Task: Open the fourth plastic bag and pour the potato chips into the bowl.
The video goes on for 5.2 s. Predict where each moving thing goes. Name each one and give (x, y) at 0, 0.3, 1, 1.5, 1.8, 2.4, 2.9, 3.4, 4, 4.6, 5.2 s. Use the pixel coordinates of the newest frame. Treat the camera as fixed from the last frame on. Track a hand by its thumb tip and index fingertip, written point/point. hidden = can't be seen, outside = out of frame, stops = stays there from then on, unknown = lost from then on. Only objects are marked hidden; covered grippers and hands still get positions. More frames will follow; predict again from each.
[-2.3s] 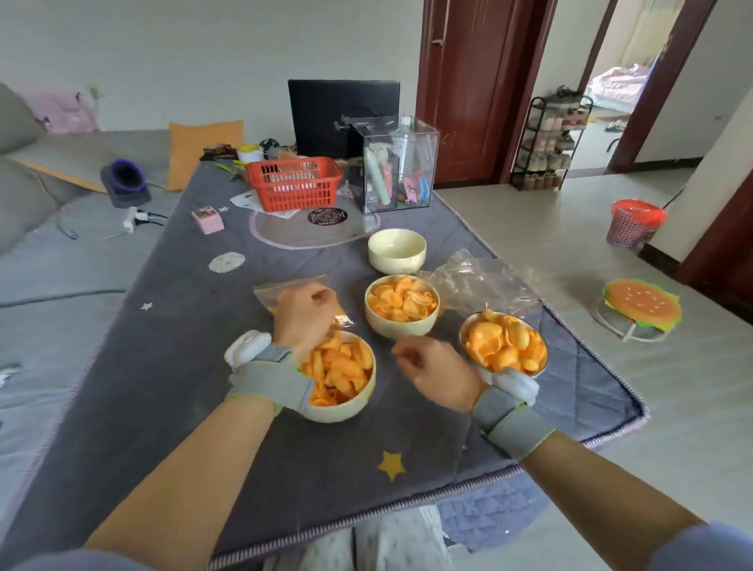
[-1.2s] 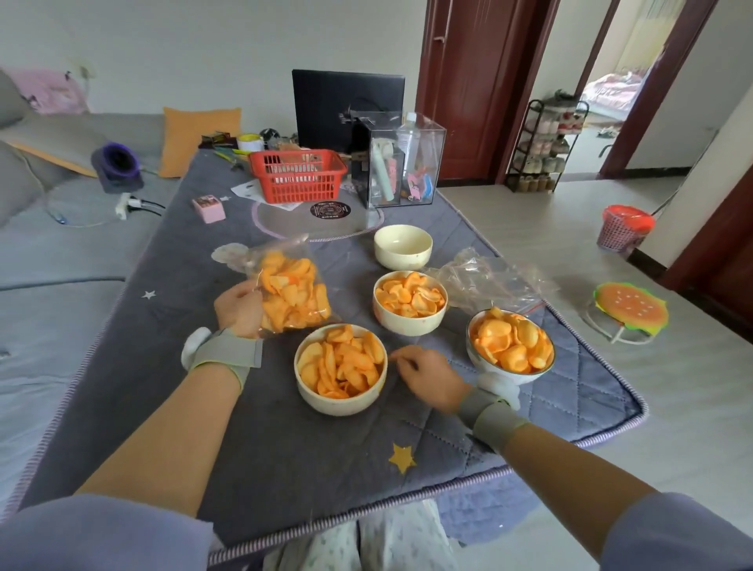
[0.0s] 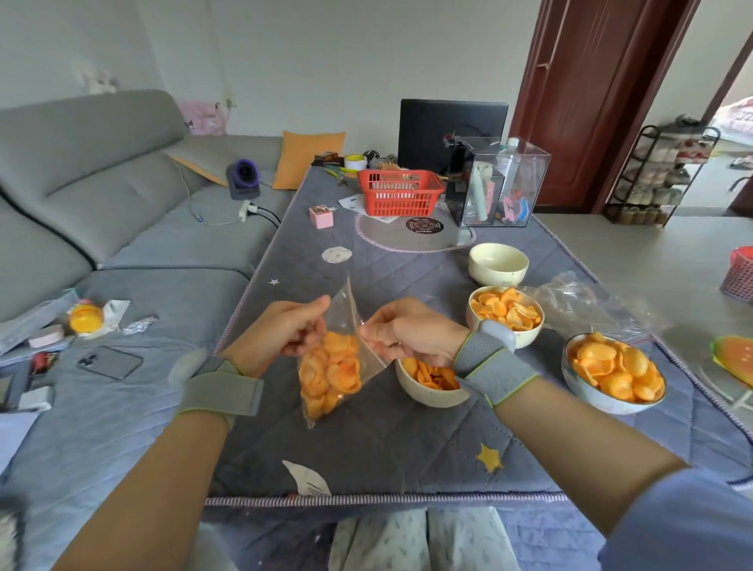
clear zip bag: (335, 357) (337, 358) (337, 367) (331, 365) (333, 365) (347, 363) (333, 320) (376, 269) (502, 243) (542, 196) (535, 224)
portion of orange potato chips: (328, 373) (329, 377) (334, 390) (331, 387) (333, 389) (351, 390) (327, 339) (379, 305) (505, 273) (550, 220) (550, 229)
left hand: (331, 295)/(324, 331) (350, 307)/(341, 332) (347, 297)/(348, 341) (332, 314)/(334, 333) (339, 313)/(345, 327) (339, 311)/(327, 328) (299, 283)/(291, 306) (331, 220)/(324, 229) (510, 211)/(489, 196) (525, 164)/(534, 170) (496, 230)/(495, 229)
right hand: (357, 329)/(362, 331) (347, 332)/(359, 335) (347, 334)/(340, 337) (344, 324)/(346, 330) (338, 324)/(340, 333) (347, 316)/(356, 330) (378, 283)/(385, 285) (413, 210)/(401, 215) (502, 164)/(492, 172) (577, 210)/(556, 237) (571, 210)/(564, 207)

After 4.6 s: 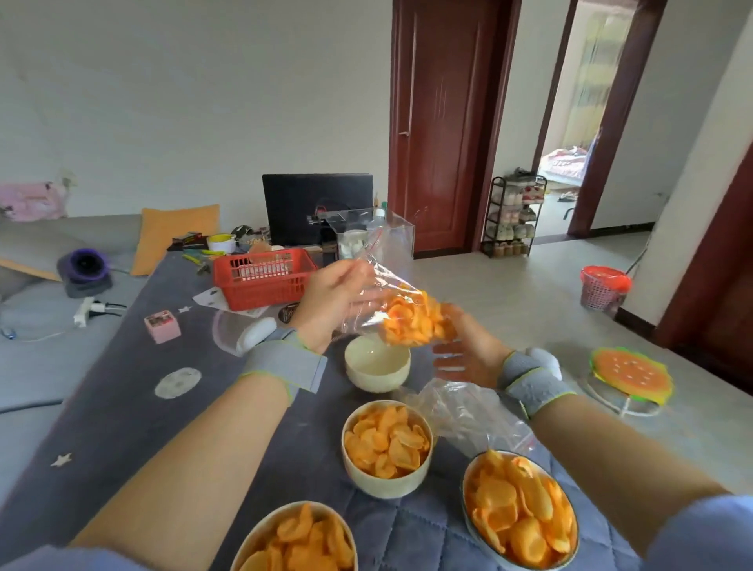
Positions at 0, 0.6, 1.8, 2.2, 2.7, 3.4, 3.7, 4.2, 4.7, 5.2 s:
clear zip bag: (394, 300) (404, 313) (385, 307) (377, 303) (386, 290) (410, 280) (431, 280) (491, 312) (510, 396) (556, 391)
portion of orange potato chips: (413, 319) (423, 310) (380, 347) (378, 346) (380, 355) stops
bunch of empty clear plastic bags: (468, 416) (468, 416) (468, 416) (468, 416) (468, 416) (468, 416) (468, 416) (468, 416) (478, 417) (486, 411)
left hand: (366, 266)/(379, 270) (363, 327)/(364, 323) (382, 373)/(361, 336) (384, 369)/(370, 334) (382, 365)/(360, 316) (390, 369)/(367, 323) (384, 361)/(357, 324) (382, 334)/(388, 338) (456, 415)/(438, 374) (455, 422)/(446, 414)
right hand: (438, 304)/(424, 337) (437, 294)/(430, 288) (395, 269)/(394, 266) (368, 292)/(381, 267) (389, 299)/(374, 303) (414, 290)/(395, 297) (435, 284)/(416, 297) (502, 303)/(498, 302) (514, 403)/(520, 393) (567, 402)/(570, 404)

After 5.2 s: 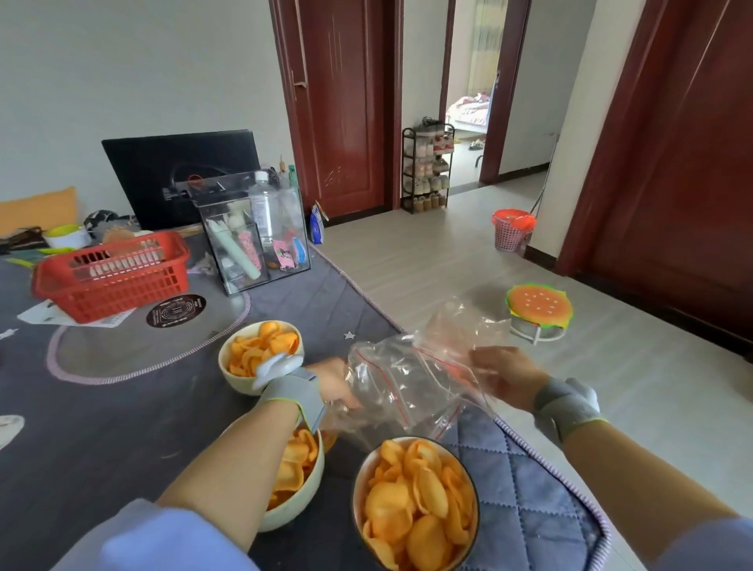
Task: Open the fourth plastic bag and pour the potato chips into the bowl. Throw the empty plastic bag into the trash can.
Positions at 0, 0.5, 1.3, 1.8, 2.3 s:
clear zip bag: (459, 351) (453, 274) hidden hidden hidden
bunch of empty clear plastic bags: (388, 389) (336, 281) hidden hidden hidden
left hand: (360, 406)/(352, 398) (309, 293)/(313, 296) unknown
right hand: (471, 360)/(472, 363) (441, 297)/(437, 293) unknown

